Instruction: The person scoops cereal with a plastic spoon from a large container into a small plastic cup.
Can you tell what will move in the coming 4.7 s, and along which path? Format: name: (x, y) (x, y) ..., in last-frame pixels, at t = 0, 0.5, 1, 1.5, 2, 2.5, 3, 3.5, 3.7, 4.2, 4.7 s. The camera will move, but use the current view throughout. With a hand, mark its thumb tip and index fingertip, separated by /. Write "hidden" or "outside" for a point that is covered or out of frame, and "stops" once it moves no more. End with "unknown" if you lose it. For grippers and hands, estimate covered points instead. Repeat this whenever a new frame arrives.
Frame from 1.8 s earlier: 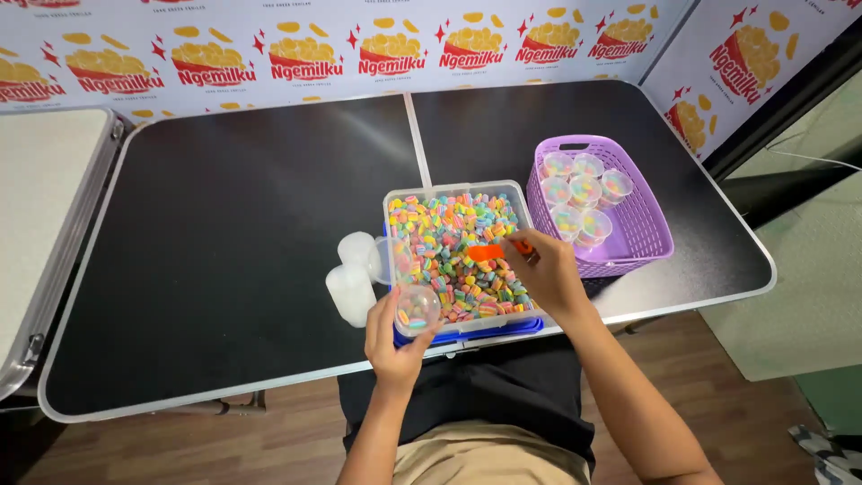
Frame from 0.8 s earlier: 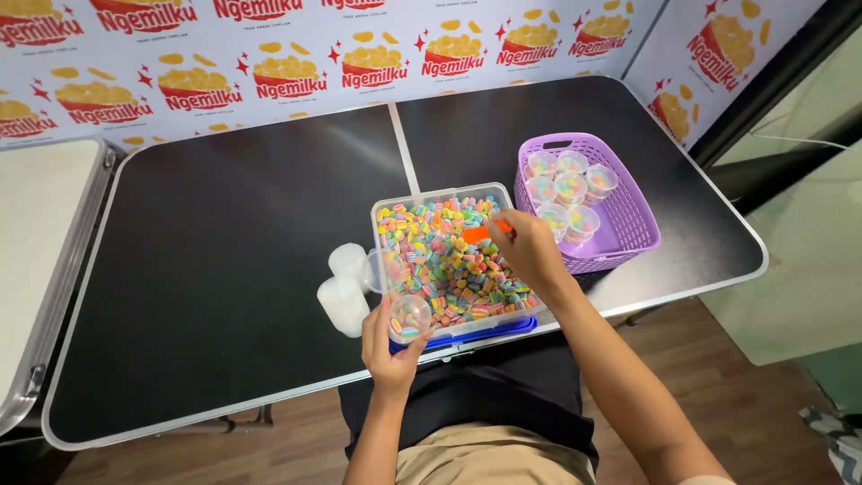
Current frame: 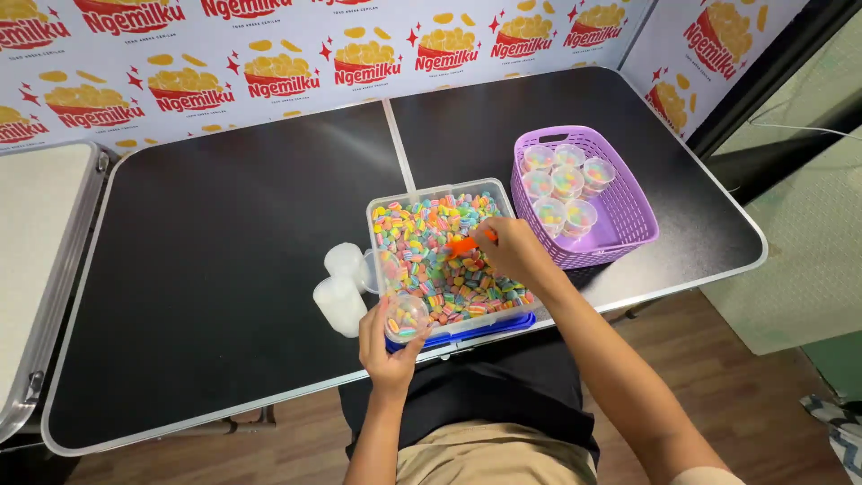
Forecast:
orange plastic spoon: (474, 241) (471, 240) (453, 262) (413, 300) (409, 302) (416, 318) (414, 318) (413, 312) (410, 309) (412, 314) (424, 297)
right hand: (483, 235)/(478, 243) (485, 231)/(494, 249) (467, 253)/(461, 263) (420, 292)/(418, 288) (420, 301)/(416, 299) (431, 311)/(419, 321) (438, 309)/(413, 322) (435, 303)/(412, 316) (432, 301)/(409, 312) (432, 301)/(412, 315) (443, 293)/(433, 293)

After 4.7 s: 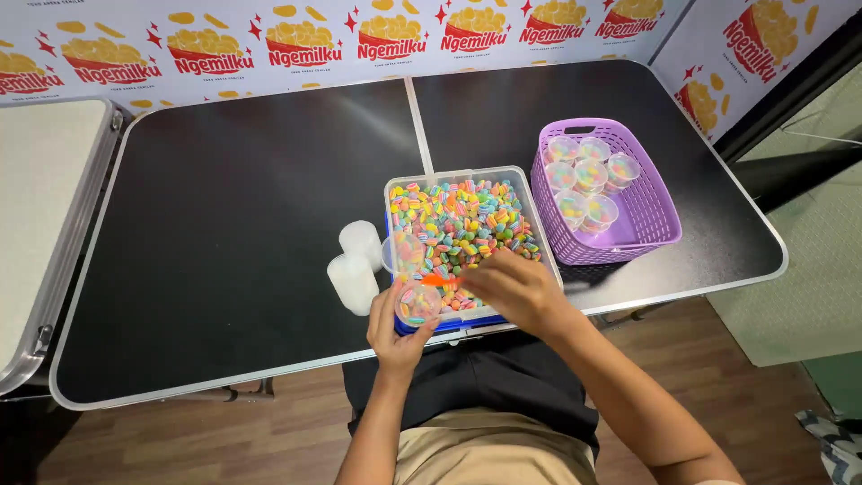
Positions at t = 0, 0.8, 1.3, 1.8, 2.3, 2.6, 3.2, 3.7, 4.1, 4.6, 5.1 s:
orange plastic spoon: (448, 280) (488, 266) (479, 245) (458, 240) (454, 242) (463, 242) (475, 236) (452, 278) (441, 290) (432, 305) (439, 294)
right hand: (468, 278)/(458, 277) (493, 259)/(495, 256) (484, 240)/(482, 239) (462, 235)/(462, 236) (457, 237)/(455, 237) (467, 234)/(466, 239) (489, 228)/(482, 235) (463, 265)/(457, 271) (448, 284)/(451, 283) (440, 298)/(446, 299) (450, 288)/(463, 303)

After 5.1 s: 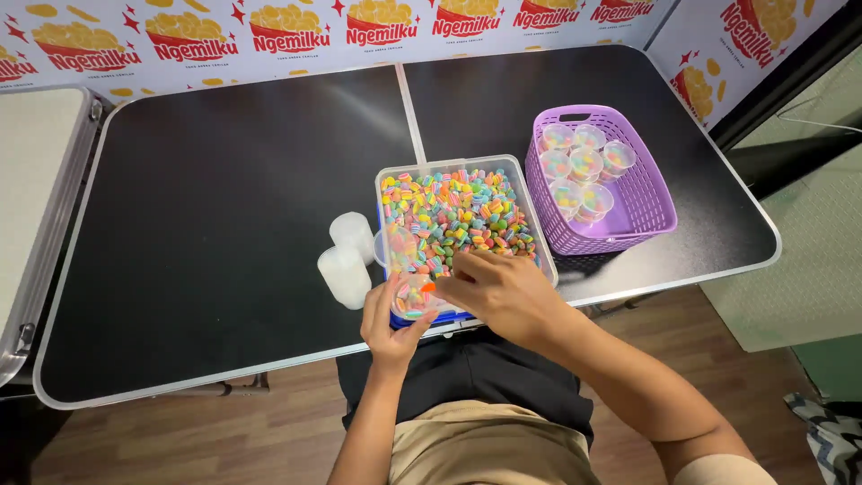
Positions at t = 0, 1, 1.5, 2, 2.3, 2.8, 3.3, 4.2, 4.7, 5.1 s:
orange plastic spoon: (431, 287) (443, 290) (485, 253) (510, 247) (502, 244) (482, 249) (470, 247) stops
right hand: (443, 281)/(457, 296) (453, 287)/(451, 299) (497, 255)/(495, 253) (513, 243)/(509, 238) (510, 241)/(503, 239) (491, 242)/(484, 240) (475, 243)/(472, 241) (474, 246)/(474, 244) (486, 238)/(482, 255) (485, 236)/(479, 252)

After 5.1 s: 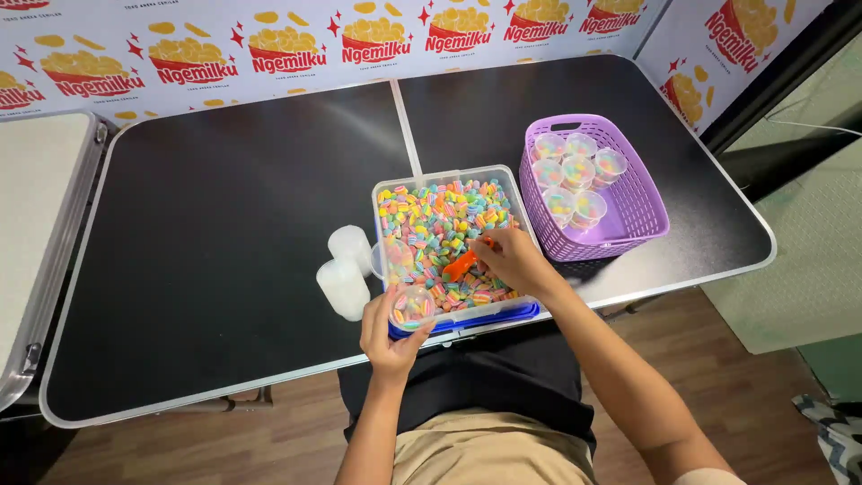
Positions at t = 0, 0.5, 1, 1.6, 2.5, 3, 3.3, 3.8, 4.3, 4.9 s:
orange plastic spoon: (466, 261) (467, 258) (466, 259) (458, 264) (432, 294) (427, 302) (423, 307) (423, 295) stops
right hand: (477, 246)/(472, 262) (477, 243)/(472, 258) (479, 240)/(474, 254) (472, 244)/(463, 255) (444, 284)/(429, 286) (437, 296)/(431, 301) (438, 307)/(430, 307) (436, 296)/(427, 299) stops

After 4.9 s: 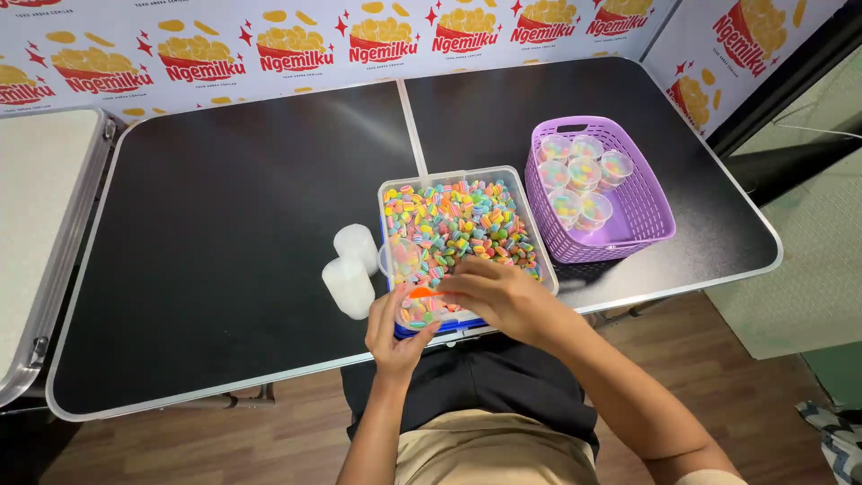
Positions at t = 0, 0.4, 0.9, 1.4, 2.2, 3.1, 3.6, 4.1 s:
orange plastic spoon: (434, 292) (471, 259) (462, 261) (460, 266) (453, 270) (459, 268) (477, 268) (475, 270)
right hand: (446, 291)/(435, 293) (483, 255)/(473, 245) (470, 253)/(462, 251) (465, 256)/(462, 255) (465, 264)/(455, 263) (476, 254)/(471, 264) (494, 255)/(485, 259) (492, 256)/(485, 261)

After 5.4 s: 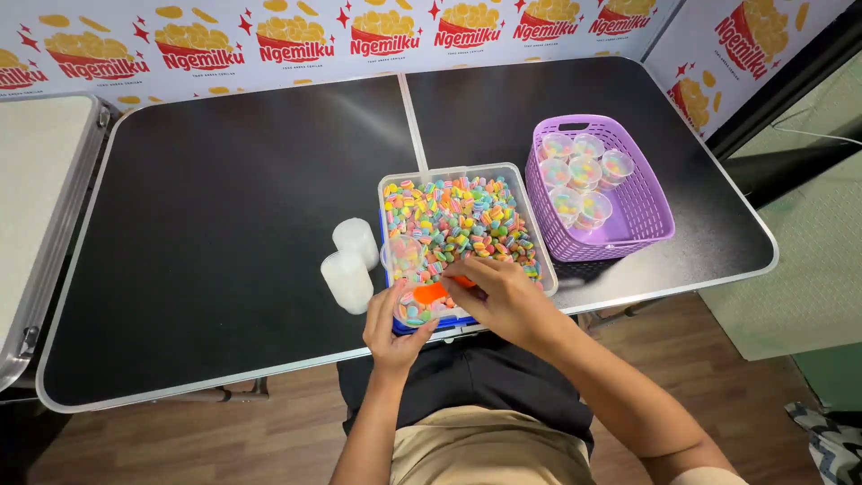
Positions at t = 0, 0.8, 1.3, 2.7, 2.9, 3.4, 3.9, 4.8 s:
orange plastic spoon: (442, 288) (430, 300) (439, 299) (494, 251) (503, 245) (511, 242) (499, 215) (488, 220)
right hand: (445, 284)/(439, 277) (442, 290)/(431, 291) (449, 291)/(438, 293) (498, 250)/(493, 241) (508, 245)/(504, 237) (514, 241)/(513, 233) (507, 212)/(504, 216) (493, 219)/(490, 223)

